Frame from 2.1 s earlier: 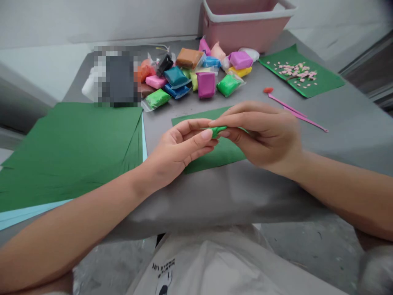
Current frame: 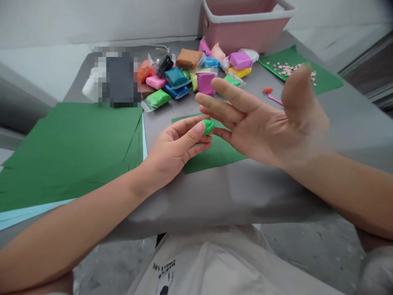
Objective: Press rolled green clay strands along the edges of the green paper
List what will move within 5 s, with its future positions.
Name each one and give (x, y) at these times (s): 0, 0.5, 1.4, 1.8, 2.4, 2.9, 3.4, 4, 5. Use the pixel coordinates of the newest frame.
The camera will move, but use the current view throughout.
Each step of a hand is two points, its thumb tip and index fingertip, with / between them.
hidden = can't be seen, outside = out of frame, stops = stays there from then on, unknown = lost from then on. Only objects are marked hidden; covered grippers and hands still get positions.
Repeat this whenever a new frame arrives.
green clay lump: (208, 127) (203, 127) (206, 127) (206, 127) (201, 122) (217, 138) (215, 132) (234, 118) (210, 132)
left hand: (212, 120)/(208, 121) (214, 125)/(205, 116) (205, 126)/(201, 116) (205, 125)/(202, 118) (207, 106)/(202, 123) (231, 137)/(213, 133) (212, 118)/(212, 127) (203, 122)/(207, 129) (217, 117)/(203, 123)
right hand: (293, 79)/(207, 95) (222, 109)/(211, 96) (217, 116)/(216, 99) (216, 121)/(223, 111) (265, 47)/(236, 104) (211, 146)/(201, 141) (213, 146)/(205, 133) (212, 130)/(216, 121) (207, 175)/(210, 85)

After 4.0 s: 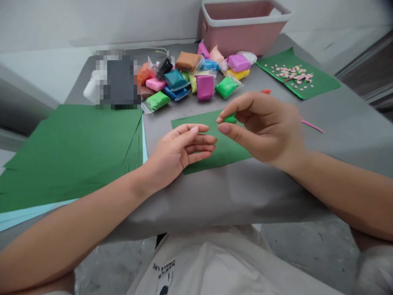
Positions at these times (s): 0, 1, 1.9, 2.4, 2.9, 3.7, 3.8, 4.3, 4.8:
green clay lump: (230, 120) (208, 134) (210, 142) (263, 71) (257, 86) (251, 99) stops
clear bag of green clay: (228, 87) (228, 87) (228, 87) (228, 87) (228, 87) (228, 82) (230, 74) (201, 114) (211, 130)
small green paper sheet: (221, 142) (221, 142) (221, 142) (221, 142) (217, 137) (206, 142) (203, 155) stops
left hand: (202, 124)/(206, 130) (215, 119)/(202, 124) (223, 133)/(201, 126) (207, 120)/(203, 130) (217, 167)/(219, 150) (208, 147)/(208, 149) (206, 144)/(207, 137) (205, 117)/(194, 110) (208, 108)/(194, 136)
right hand: (210, 131)/(215, 123) (205, 175)/(207, 88) (203, 162)/(196, 116) (249, 82)/(245, 61) unknown

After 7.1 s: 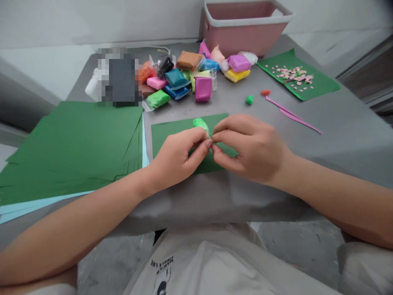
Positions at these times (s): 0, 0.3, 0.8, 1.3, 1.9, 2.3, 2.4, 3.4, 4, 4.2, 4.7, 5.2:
clear bag of green clay: (202, 127) (206, 127) (202, 128) (202, 131) (204, 144) (200, 131) (203, 132) (209, 134) (210, 143) (212, 143) (212, 136) (213, 139)
pinch of green clay: hidden hidden hidden hidden hidden hidden hidden (244, 115) (247, 119) stops
left hand: (207, 141)/(199, 154) (205, 141)/(197, 154) (218, 117)/(196, 119) (225, 119)/(197, 127) (238, 134)/(202, 141) (207, 119)/(189, 129) (209, 119)/(190, 128) (211, 137)/(199, 131) (219, 123)/(199, 134) (219, 124)/(198, 135) (223, 129)/(202, 130) (223, 128)/(205, 135)
right hand: (213, 141)/(212, 149) (221, 135)/(220, 144) (223, 126)/(221, 137) (216, 129)/(211, 133) (211, 144)/(209, 147) unknown

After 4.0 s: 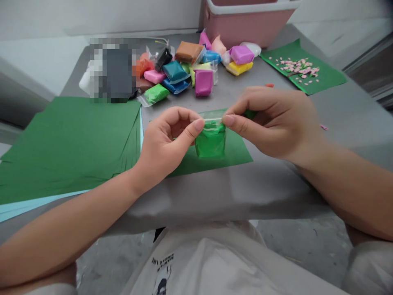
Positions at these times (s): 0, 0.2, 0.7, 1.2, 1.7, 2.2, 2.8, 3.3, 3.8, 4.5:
green clay lump: (253, 93) (253, 93) (253, 93) (253, 93) (253, 93) (253, 93) (253, 93) (253, 93) (262, 79) (214, 124)
clear bag of green clay: (211, 139) (213, 140) (213, 132) (214, 135) (215, 146) (208, 131) (244, 72) (241, 82) stops
pinch of green clay: (250, 113) (250, 118) (253, 112) (253, 115) (248, 112) (245, 109) (263, 66) hidden hidden hidden
left hand: (220, 118)/(199, 131) (221, 119)/(197, 131) (225, 124)/(202, 126) (225, 123)/(205, 131) (227, 136)/(213, 140) (206, 122)/(198, 122) (195, 124)/(192, 105) (198, 130)/(199, 113) (199, 129)/(202, 119) (225, 120)/(214, 113)
right hand: (216, 121)/(225, 130) (217, 119)/(226, 132) (210, 119)/(222, 127) (209, 125)/(220, 128) (203, 139)/(219, 141) (211, 117)/(222, 118) (262, 77)/(262, 60) (255, 85)/(252, 82) (253, 89)/(255, 79) (209, 135)/(201, 119)

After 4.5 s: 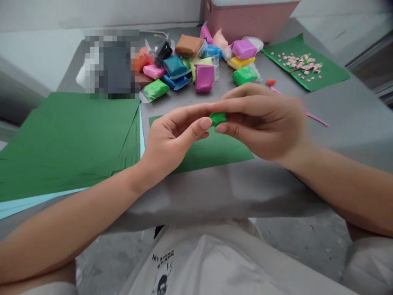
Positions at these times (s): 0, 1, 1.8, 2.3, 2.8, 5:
green clay lump: (218, 119) (220, 101) (214, 121) (212, 114) (220, 100) (200, 107)
left hand: (227, 116)/(215, 109) (203, 110)/(213, 110) (232, 120)/(213, 124) (231, 121)/(222, 121) (239, 133)/(222, 113) (221, 112)/(203, 96)
right hand: (210, 132)/(203, 115) (237, 73)/(257, 50) (215, 117)/(213, 122) (209, 120)/(207, 105) (223, 104)/(233, 62) unknown

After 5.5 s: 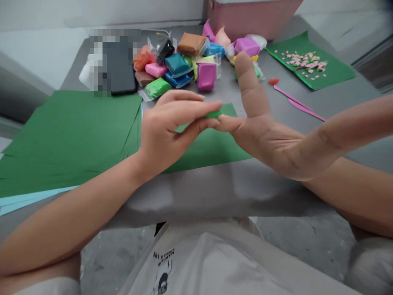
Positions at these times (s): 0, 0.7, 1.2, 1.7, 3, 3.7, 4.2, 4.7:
green clay lump: (213, 114) (180, 74) (231, 116) (235, 124) (218, 108) (215, 125) (224, 108) (213, 118)
left hand: (225, 108)/(219, 99) (179, 61)/(191, 63) (221, 125)/(245, 122) (216, 118)/(248, 138) (209, 105)/(204, 107) (229, 130)/(210, 111) (226, 118)/(215, 115) (221, 112)/(205, 107)
right hand: (247, 119)/(209, 75) (344, 8)/(223, 36) (340, 52)/(220, 74) (371, 33)/(214, 51) (217, 107)/(237, 95) (208, 136)/(207, 128) (230, 91)/(228, 91) (208, 128)/(201, 117)

